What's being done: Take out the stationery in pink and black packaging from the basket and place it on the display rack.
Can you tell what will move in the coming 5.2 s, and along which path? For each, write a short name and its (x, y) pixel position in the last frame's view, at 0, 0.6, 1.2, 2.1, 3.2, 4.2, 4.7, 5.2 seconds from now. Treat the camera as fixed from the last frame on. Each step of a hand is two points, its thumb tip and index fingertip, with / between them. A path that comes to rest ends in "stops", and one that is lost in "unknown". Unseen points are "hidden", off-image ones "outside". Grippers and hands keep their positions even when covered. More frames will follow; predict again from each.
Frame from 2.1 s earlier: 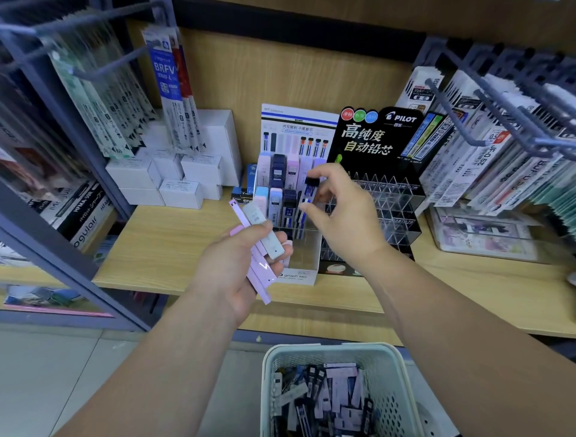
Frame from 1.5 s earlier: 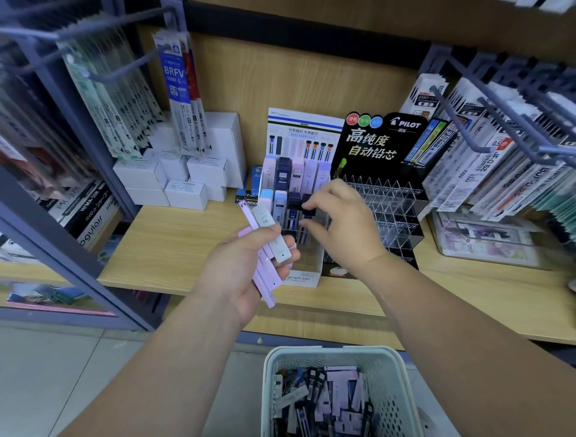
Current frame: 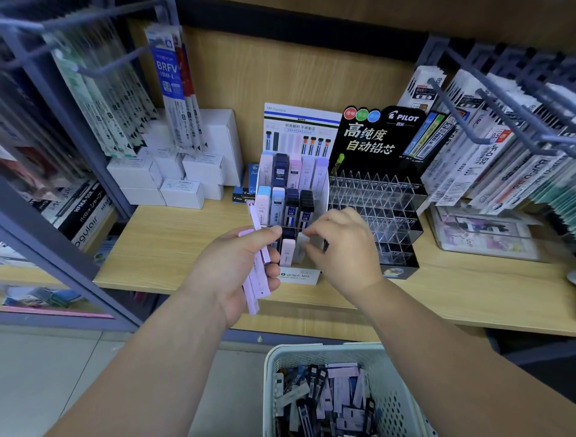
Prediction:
bunch of pink lead refill cases: (256, 268) (268, 280) (261, 275) (269, 267) (271, 305) hidden hidden hidden
pink lead refill case: hidden (295, 240) (324, 184) (320, 232) hidden hidden hidden hidden
pink lead refill case: hidden hidden hidden hidden (293, 266) (313, 250) hidden hidden
pink lead refill case: hidden hidden hidden hidden hidden (266, 261) (284, 260) (320, 242)
left hand: (283, 227)/(280, 231) (307, 254)/(306, 250) (286, 228)/(290, 234) (273, 232)/(302, 231) (302, 230)/(313, 227) (280, 225)/(282, 227) (306, 227)/(306, 235) (253, 227)/(248, 223)
right hand: (309, 243)/(310, 234) (310, 217)/(304, 219) (343, 168)/(336, 155) (326, 223)/(320, 214) (304, 237)/(302, 229) (321, 241)/(313, 236) (304, 237)/(305, 231) (326, 231)/(331, 231)

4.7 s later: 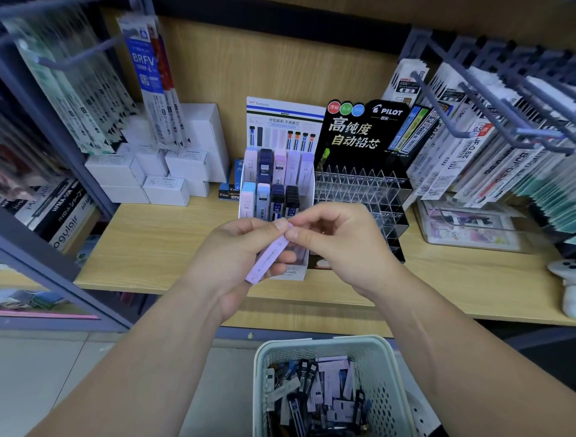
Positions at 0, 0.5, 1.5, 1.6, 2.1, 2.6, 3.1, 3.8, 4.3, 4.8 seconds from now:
pink lead refill case: (268, 257) (306, 238) (301, 243) (301, 243) hidden hidden hidden hidden hidden hidden
lilac lead refill case: hidden hidden hidden hidden hidden hidden (342, 402) (362, 406) (389, 385) (394, 389)
left hand: (289, 223)/(290, 231) (238, 224)/(233, 220) (224, 317)/(214, 313) (232, 365)/(227, 360) (263, 383)/(255, 382) (263, 384)/(258, 383) (266, 375)/(254, 358) (299, 399)/(278, 373) (292, 402)/(287, 393) (315, 407)/(282, 378)
right hand: (288, 234)/(289, 227) (311, 227)/(316, 226) (340, 338)/(343, 349) (344, 361)/(350, 376) (339, 406)/(337, 396) (338, 416)/(344, 414) (331, 394)/(335, 385) (350, 393)/(352, 396) (379, 377)/(388, 383) (383, 383)/(390, 385)

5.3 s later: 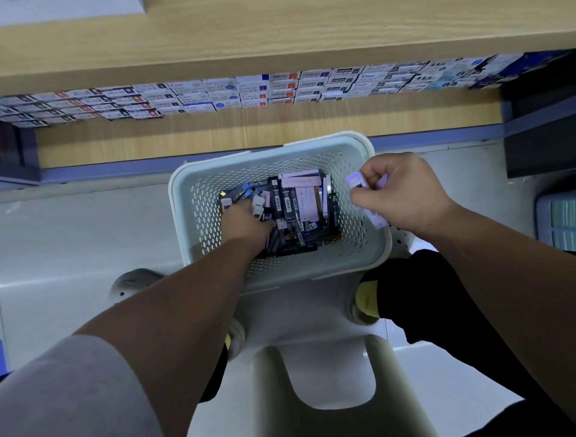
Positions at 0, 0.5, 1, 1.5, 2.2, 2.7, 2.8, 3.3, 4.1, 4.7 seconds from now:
left hand: (274, 221)/(261, 222) (286, 202)/(262, 202) (280, 189)/(249, 186) (305, 184)/(275, 191) (317, 201)/(305, 199) (326, 200)/(309, 194) (326, 201)/(310, 196) (323, 202)/(302, 199) (346, 192)/(327, 202) (343, 189)/(329, 194)

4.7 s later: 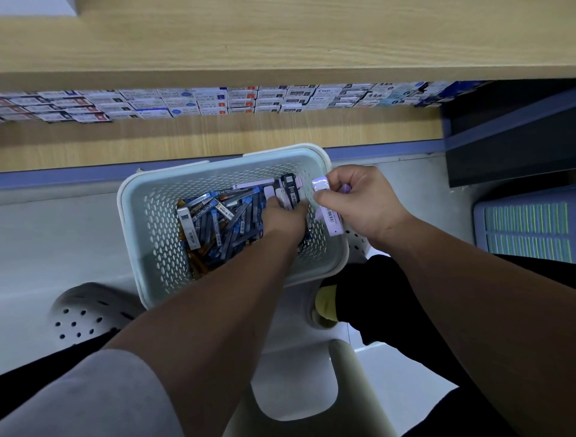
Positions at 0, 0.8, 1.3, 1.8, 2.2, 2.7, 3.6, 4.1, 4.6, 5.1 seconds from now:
lilac lead refill case: (328, 206) (330, 207) (332, 206) (332, 205) (334, 204) (342, 193) hidden hidden hidden hidden
bunch of black, pink and white lead refill cases: (286, 196) (294, 208) (294, 211) (296, 214) (297, 214) (279, 217) hidden hidden hidden hidden
left hand: (304, 198)/(291, 203) (312, 202)/(299, 206) (311, 211)/(304, 214) (314, 213)/(305, 217) (323, 213)/(307, 214) (309, 214)/(289, 207) unknown
right hand: (317, 195)/(320, 199) (320, 196)/(321, 198) (324, 194)/(327, 198) (321, 193)/(320, 194) (322, 190)/(320, 193) (325, 174)/(333, 189) unknown

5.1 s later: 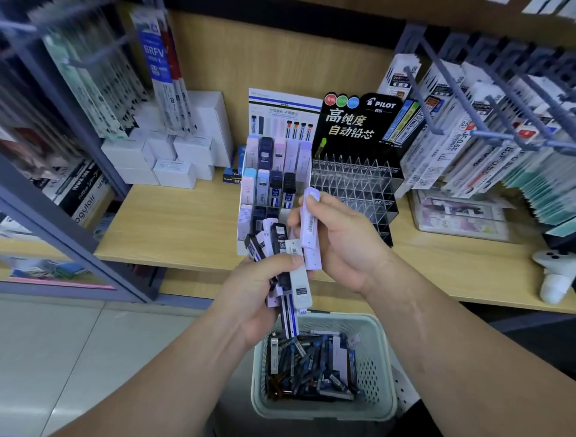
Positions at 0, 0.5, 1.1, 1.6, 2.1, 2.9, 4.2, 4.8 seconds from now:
lilac lead refill case: (310, 221) (324, 201) (312, 224) (313, 234) (306, 233) (312, 145) (302, 159) (302, 159)
lilac lead refill case: (312, 256) (293, 222) (284, 221) (273, 223) (266, 229) (260, 213) (272, 197) (316, 148)
bunch of black, pink and white lead refill cases: (281, 268) (277, 259) (266, 253) (259, 249) (255, 252) (246, 233) (257, 234) (252, 230)
left hand: (310, 269)/(307, 247) (303, 249)/(300, 229) (283, 236)/(283, 227) (272, 229)/(279, 223) (268, 226)/(272, 223) (261, 208)/(259, 206) (271, 210)/(282, 209) (269, 210)/(266, 205)
right hand: (305, 200)/(299, 207) (317, 195)/(310, 198) (310, 203)/(304, 210) (303, 225)/(301, 226) (292, 228)/(299, 236) (321, 136)/(323, 126) (285, 214)/(286, 204) (328, 140)/(329, 126)

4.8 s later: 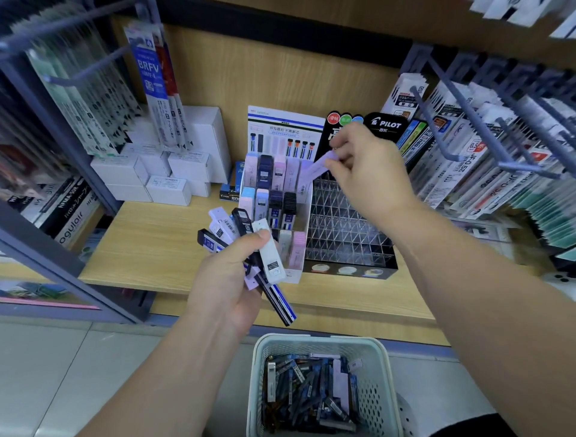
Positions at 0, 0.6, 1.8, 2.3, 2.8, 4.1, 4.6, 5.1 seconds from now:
lilac lead refill case: (319, 168) (319, 170) (278, 242) (274, 241) (278, 243) (313, 190) (305, 176) (304, 181)
left hand: (269, 234)/(265, 228) (263, 235)/(262, 229) (268, 239)/(271, 228) (265, 239)/(268, 227) (266, 239)/(267, 229) (271, 242)/(276, 234) (267, 238)/(271, 230) (269, 235)/(268, 231)
right hand: (331, 160)/(332, 145) (334, 155)/(334, 149) (304, 171)/(311, 166) (310, 164)/(310, 163) (321, 164)/(312, 154) (321, 174)/(319, 170) (310, 173)/(309, 167) (279, 275)/(288, 251)

